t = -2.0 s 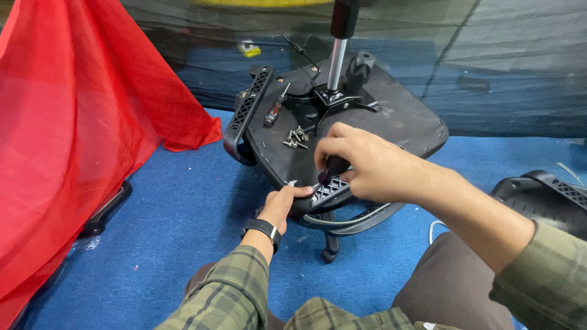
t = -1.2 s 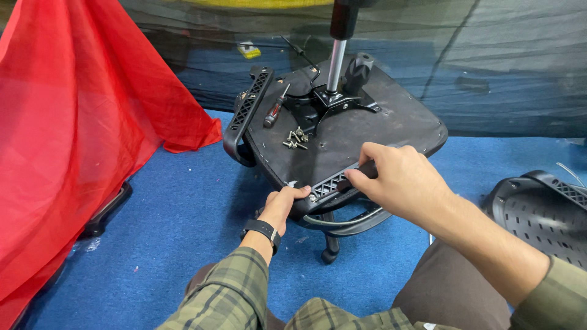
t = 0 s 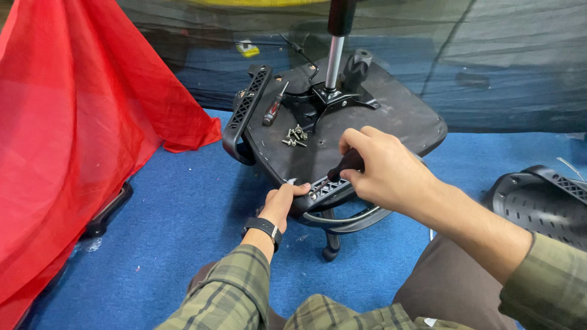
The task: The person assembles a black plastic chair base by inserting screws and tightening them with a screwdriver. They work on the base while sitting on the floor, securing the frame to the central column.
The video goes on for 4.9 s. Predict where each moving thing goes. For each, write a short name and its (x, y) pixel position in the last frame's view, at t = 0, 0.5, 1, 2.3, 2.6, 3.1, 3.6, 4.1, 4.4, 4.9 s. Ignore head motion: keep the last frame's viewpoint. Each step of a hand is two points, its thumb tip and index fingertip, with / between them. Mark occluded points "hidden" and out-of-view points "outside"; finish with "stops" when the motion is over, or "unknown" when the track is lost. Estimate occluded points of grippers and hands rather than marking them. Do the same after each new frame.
black-handled screwdriver: (338, 171) (327, 172) (316, 174) (322, 167) (324, 163) (320, 159) (325, 169) (322, 161) (320, 167) (320, 157)
right hand: (344, 176)/(347, 153) (328, 166)/(344, 150) (322, 187)/(310, 173) (319, 178)/(320, 160) (319, 173)/(305, 142) (317, 169)/(314, 149) (317, 159)/(343, 145) (317, 176)/(298, 147) (312, 156)/(325, 134) (309, 165)/(318, 132)

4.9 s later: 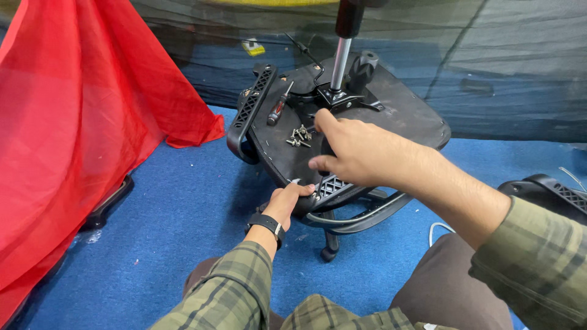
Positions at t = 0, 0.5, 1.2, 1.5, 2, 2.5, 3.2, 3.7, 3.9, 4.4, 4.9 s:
black-handled screwdriver: (327, 158) (322, 167) (346, 162) (345, 160) (333, 168) (330, 167) (329, 164) (333, 161) (338, 161) (343, 163) (331, 171)
left hand: (311, 187)/(313, 189) (313, 187)/(313, 188) (313, 185)/(305, 185) (314, 186)/(315, 193) (313, 187)/(282, 190) (311, 188)/(311, 193) stops
right hand: (315, 165)/(326, 133) (327, 179)/(314, 166) (340, 147)/(354, 138) (336, 143)/(355, 141) (326, 164)/(354, 152) (323, 176)/(335, 160) (328, 176)/(322, 152) (326, 169)/(326, 149) (336, 168)/(332, 149) (339, 158)/(350, 151) (320, 167)/(341, 153)

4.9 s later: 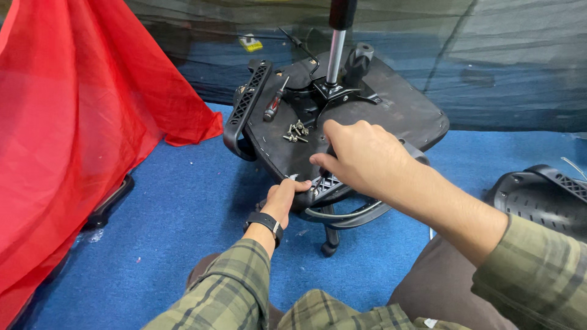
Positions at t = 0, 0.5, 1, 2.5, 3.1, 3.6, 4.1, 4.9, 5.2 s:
black-handled screwdriver: (328, 165) (313, 164) (327, 162) (367, 148) (356, 166) (338, 182) (346, 176) (351, 177) (350, 180)
left hand: (307, 184)/(309, 186) (308, 185)/(310, 185) (308, 184)/(311, 187) (325, 188)/(317, 184) (332, 205)/(322, 183) (327, 205)/(319, 186) (321, 195)/(317, 188) (319, 192)/(318, 184) (324, 193)/(316, 190)
right hand: (317, 161)/(338, 146) (318, 177)/(310, 166) (320, 156)/(332, 141) (378, 148)/(374, 131) (373, 162)/(369, 166) (356, 181)/(337, 181) (362, 178)/(343, 176) (365, 179)/(346, 172) (364, 182)/(348, 175)

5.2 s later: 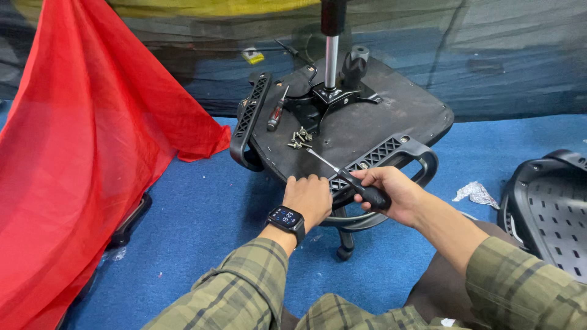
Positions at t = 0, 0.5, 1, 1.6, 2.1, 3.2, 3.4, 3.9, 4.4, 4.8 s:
black-handled screwdriver: (351, 181) (354, 177) (352, 178) (354, 178) (357, 176) (356, 174) (356, 157) (358, 151) (364, 155) (359, 159)
right hand: (365, 182)/(350, 176) (368, 179)/(349, 174) (367, 179)/(347, 174) (367, 180)/(350, 174) (371, 178)/(353, 172) (369, 174)/(366, 163) (370, 161)/(376, 140) (364, 149)/(376, 122) (369, 153)/(377, 139) (363, 154)/(371, 140)

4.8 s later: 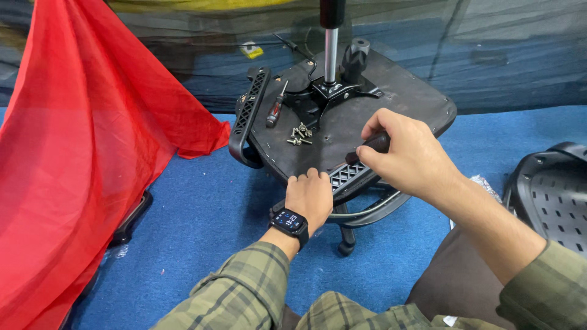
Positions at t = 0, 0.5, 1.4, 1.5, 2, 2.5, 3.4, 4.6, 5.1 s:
black-handled screwdriver: (359, 154) (359, 154) (365, 150) (364, 149) (364, 147) (348, 152) (346, 155) (331, 153) (333, 153)
left hand: (321, 191)/(321, 185) (322, 194)/(320, 185) (322, 193)/(324, 184) (322, 196)/(324, 185) (309, 177)/(294, 178) (313, 180)/(313, 191) stops
right hand: (362, 150)/(370, 135) (365, 148)/(372, 135) (370, 144)/(377, 132) (368, 141)/(376, 125) (365, 133)/(375, 114) (345, 143)/(358, 125) (336, 137)/(358, 125) (333, 156)/(324, 132) (328, 155)/(329, 130)

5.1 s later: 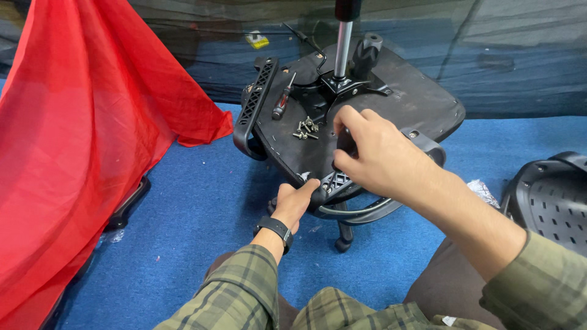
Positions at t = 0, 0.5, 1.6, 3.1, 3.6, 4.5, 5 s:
black-handled screwdriver: (343, 152) (338, 157) (359, 150) (369, 151) (372, 150) (359, 150) (354, 154)
left hand: (317, 180)/(319, 187) (315, 180)/(318, 187) (327, 184)/(325, 185) (326, 201)/(312, 175) (319, 196)/(309, 183) (313, 181)/(307, 187) (314, 182)/(315, 187)
right hand: (338, 153)/(340, 128) (344, 170)/(321, 146) (358, 142)/(367, 125) (370, 144)/(381, 128) (375, 141)/(386, 124) (360, 140)/(373, 127) (351, 143)/(368, 130)

